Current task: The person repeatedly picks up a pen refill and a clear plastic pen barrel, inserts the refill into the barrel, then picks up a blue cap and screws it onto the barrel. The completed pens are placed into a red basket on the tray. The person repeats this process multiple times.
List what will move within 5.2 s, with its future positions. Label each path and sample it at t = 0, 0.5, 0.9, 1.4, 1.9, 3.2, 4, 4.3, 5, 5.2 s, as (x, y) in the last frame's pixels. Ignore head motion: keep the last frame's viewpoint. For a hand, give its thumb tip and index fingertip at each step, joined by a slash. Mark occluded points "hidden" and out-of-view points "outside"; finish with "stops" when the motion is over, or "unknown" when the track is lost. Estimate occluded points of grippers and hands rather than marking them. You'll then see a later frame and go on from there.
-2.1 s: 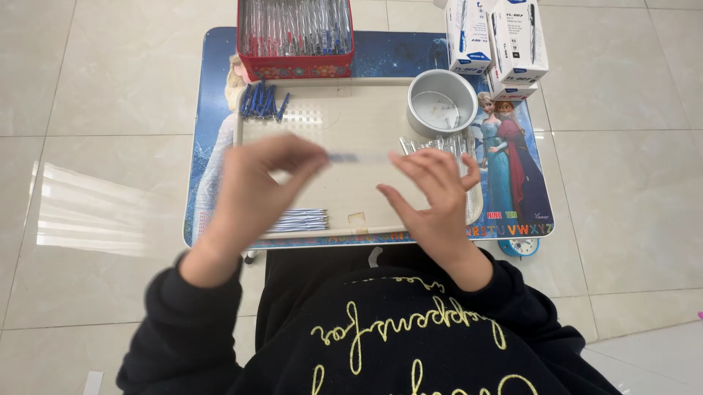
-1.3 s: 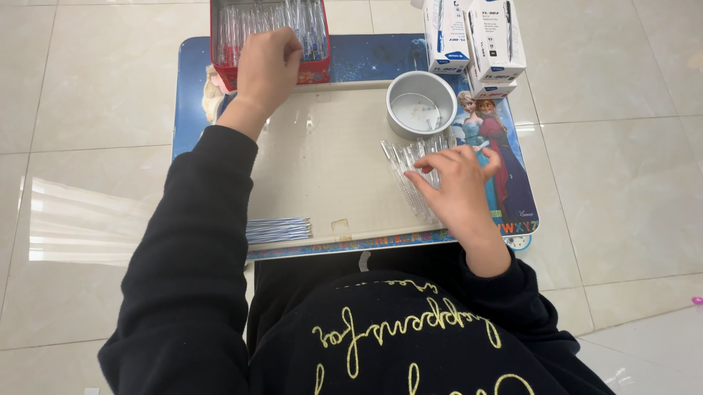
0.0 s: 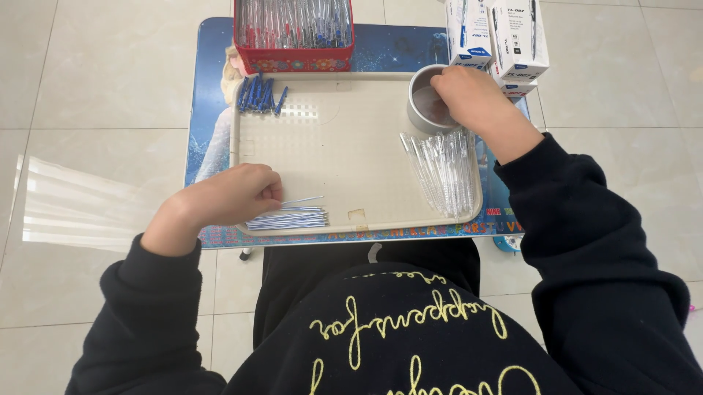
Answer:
thin blue pen refill: (294, 201) (295, 166) (368, 194) (396, 208) (393, 210) (324, 185) (326, 182) (337, 190) hidden hidden
clear plastic pen barrel: hidden hidden hidden hidden hidden (396, 173) (390, 175) (385, 189) (414, 165) (391, 169)
small metal spring: hidden hidden hidden (419, 177) (412, 183) (355, 172) (354, 176) hidden hidden hidden
left hand: (275, 204)/(271, 213) (281, 179)/(275, 186) (360, 214)/(364, 201) (383, 233)/(389, 225) (385, 231)/(390, 221) (305, 193)/(313, 188) (302, 187)/(311, 185) (307, 192)/(317, 187) (284, 121)/(280, 111) (283, 112)/(276, 105)
right hand: (464, 102)/(450, 101) (443, 104)/(444, 102) (434, 125)/(427, 118) (427, 166)/(416, 160) (402, 198)/(400, 178) (392, 175)/(385, 169) (393, 176)/(385, 173) (385, 187)/(378, 184) (404, 168)/(405, 159) (389, 174)/(384, 167)

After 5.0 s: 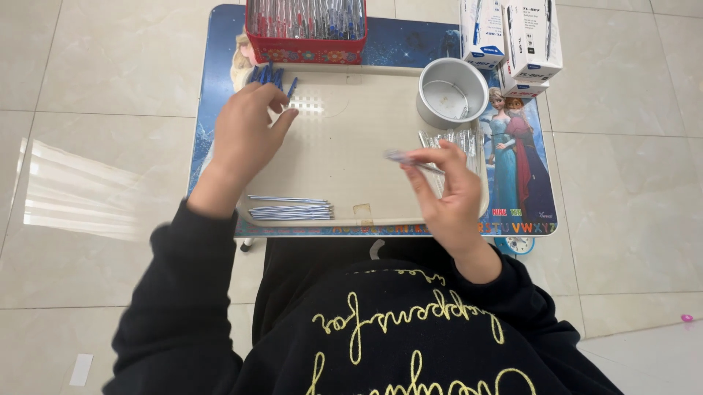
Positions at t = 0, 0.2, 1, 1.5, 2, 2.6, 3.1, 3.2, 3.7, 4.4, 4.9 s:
clear plastic pen barrel: (417, 163) (395, 166) (396, 164) (387, 173) (383, 177) outside hidden hidden hidden hidden hidden
blue pen cap: hidden hidden (345, 164) (352, 174) (363, 178) hidden hidden hidden hidden hidden hidden
left hand: (288, 114)/(284, 104) (287, 104)/(281, 97) (320, 176)/(334, 166) (330, 177)/(342, 172) (345, 185)/(359, 157) (335, 25)/(330, 36) (341, 33)/(339, 38) (327, 50)/(320, 57) (280, 107)/(276, 98) (276, 202)/(277, 200) (274, 184)/(271, 195)
right hand: (408, 166)/(409, 157) (392, 171)/(388, 164) (397, 168)/(391, 159) (389, 176)/(382, 169) (387, 177)/(379, 171) (428, 164)/(438, 162) (425, 169)/(435, 164) (423, 169)/(434, 168) (420, 169)/(426, 171) (448, 92)/(448, 89) (432, 98)/(431, 98)

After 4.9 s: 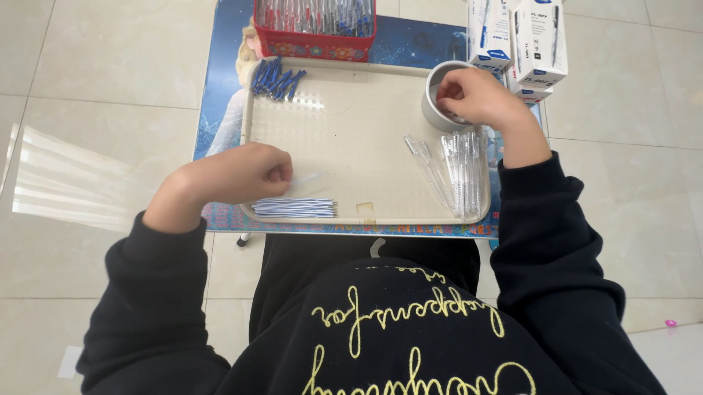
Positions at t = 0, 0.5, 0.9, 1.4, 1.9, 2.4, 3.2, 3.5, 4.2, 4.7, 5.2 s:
thin blue pen refill: (292, 184) (338, 181) (379, 185) (393, 157) (406, 149) (406, 147) (406, 154) (388, 160) (358, 173) (371, 174) hidden
clear plastic pen barrel: hidden hidden hidden hidden hidden hidden (435, 173) (418, 167) (426, 172) (419, 175) (423, 177)
small metal spring: hidden hidden hidden hidden (418, 119) (420, 119) (420, 129) (401, 136) (387, 169) hidden hidden
left hand: (280, 183)/(276, 193) (327, 193)/(321, 200) (368, 196)/(363, 202) (385, 170)/(382, 174) (398, 165)/(401, 160) (398, 164)/(401, 161) (397, 173)/(401, 166) (376, 185)/(383, 176) (337, 175)/(349, 172) (346, 174)/(356, 171) (322, 117)/(337, 102)
right hand: (441, 102)/(439, 102) (440, 111)/(427, 111) (443, 111)/(439, 113) (449, 85)/(436, 84) (421, 104)/(416, 104) (425, 104)/(420, 103) (425, 166)/(425, 162) (416, 172)/(426, 171) (426, 176)/(418, 165) (426, 177)/(415, 169) (414, 182)/(410, 168)

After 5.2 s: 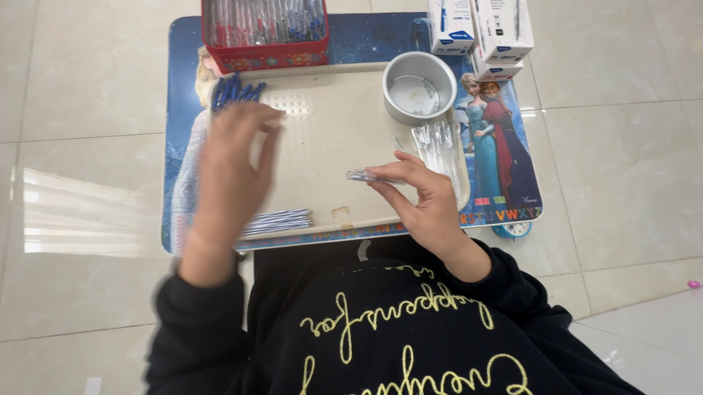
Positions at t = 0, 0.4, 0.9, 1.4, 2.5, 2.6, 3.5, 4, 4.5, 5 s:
clear plastic pen barrel: (380, 178) (356, 178) (354, 173) (356, 174) (353, 180) (353, 180) hidden hidden hidden hidden
blue pen cap: hidden hidden (268, 95) (307, 178) (334, 184) (335, 182) hidden hidden hidden hidden
left hand: (271, 131)/(281, 114) (246, 100)/(240, 87) (241, 98)/(246, 104) (280, 180)/(288, 175) (318, 185)/(319, 179) (319, 183)/(313, 179) unknown
right hand: (373, 184)/(365, 170) (357, 183)/(353, 172) (359, 174)/(353, 166) (360, 177)/(349, 168) (357, 181)/(346, 173) (357, 179)/(347, 173) (373, 174)/(376, 171) (397, 173)/(407, 171) (404, 159)/(415, 162) (430, 123)/(432, 132)

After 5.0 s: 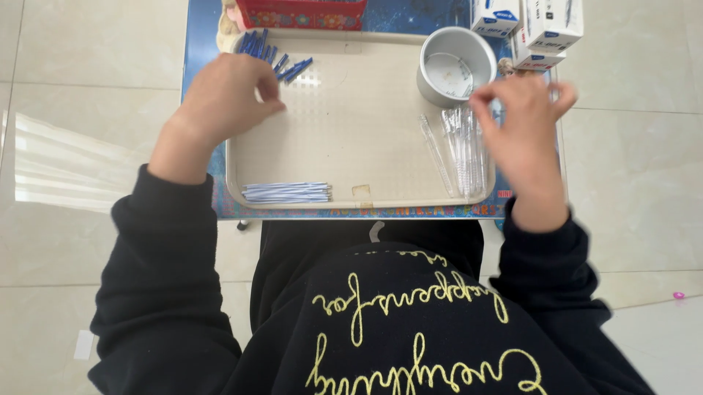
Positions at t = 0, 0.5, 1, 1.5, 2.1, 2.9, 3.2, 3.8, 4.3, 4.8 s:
thin blue pen refill: hidden hidden (297, 175) (315, 175) (360, 155) (406, 186) (407, 186) (406, 185) (405, 188) (379, 186)
clear plastic pen barrel: (437, 156) (435, 153) (432, 159) (432, 159) (432, 159) (432, 159) (432, 159) (432, 159) (432, 159) (423, 152)
small metal spring: hidden hidden hidden hidden hidden (424, 163) (425, 165) (424, 164) (422, 172) (402, 166)
left hand: (277, 110)/(271, 109) (293, 198)/(288, 187) (296, 180)/(287, 186) (307, 179)/(301, 185) (353, 171)/(351, 173) (392, 203)/(400, 200) (391, 202)/(399, 201) (389, 202)/(398, 201) (394, 199)/(401, 197) (370, 197)/(379, 193)
right hand: (470, 104)/(470, 114) (437, 165)/(442, 160) (469, 93)/(471, 98) (464, 86)/(458, 70) (436, 78)/(430, 73) (431, 158)/(431, 143) (427, 160)/(426, 146) (430, 158)/(430, 143) (415, 180)/(414, 144) (419, 152)/(428, 149)

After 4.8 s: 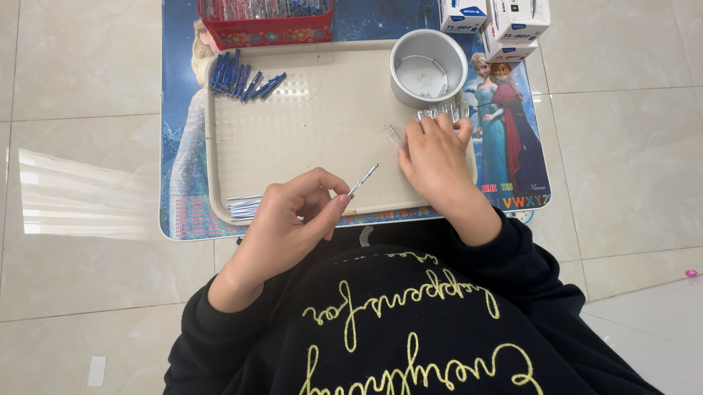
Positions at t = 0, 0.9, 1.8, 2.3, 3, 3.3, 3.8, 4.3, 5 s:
thin blue pen refill: (353, 191) (318, 169) hidden hidden hidden hidden hidden hidden hidden
clear plastic pen barrel: (404, 151) (395, 156) (418, 142) (395, 151) (394, 160) (391, 163) (384, 170) (378, 174) hidden
blue pen cap: hidden hidden hidden (258, 78) (343, 153) (345, 159) (364, 169) (357, 174) hidden
small metal spring: (373, 169) (351, 158) hidden hidden hidden hidden hidden hidden hidden
left hand: (344, 202)/(353, 198) (311, 171)/(319, 172) (261, 93)/(260, 87) (248, 91)/(247, 87) (309, 154)/(316, 153) (300, 157)/(321, 156) (323, 170)/(347, 162) (337, 178)/(344, 168) (283, 2)/(294, 15)
right hand: (401, 152)/(409, 148) (399, 157)/(388, 154) (420, 147)/(407, 141) (399, 160)/(388, 140) (400, 164)/(387, 148) (397, 167)/(383, 152) (393, 173)/(379, 158) (386, 177)/(375, 161) (425, 146)/(431, 132)

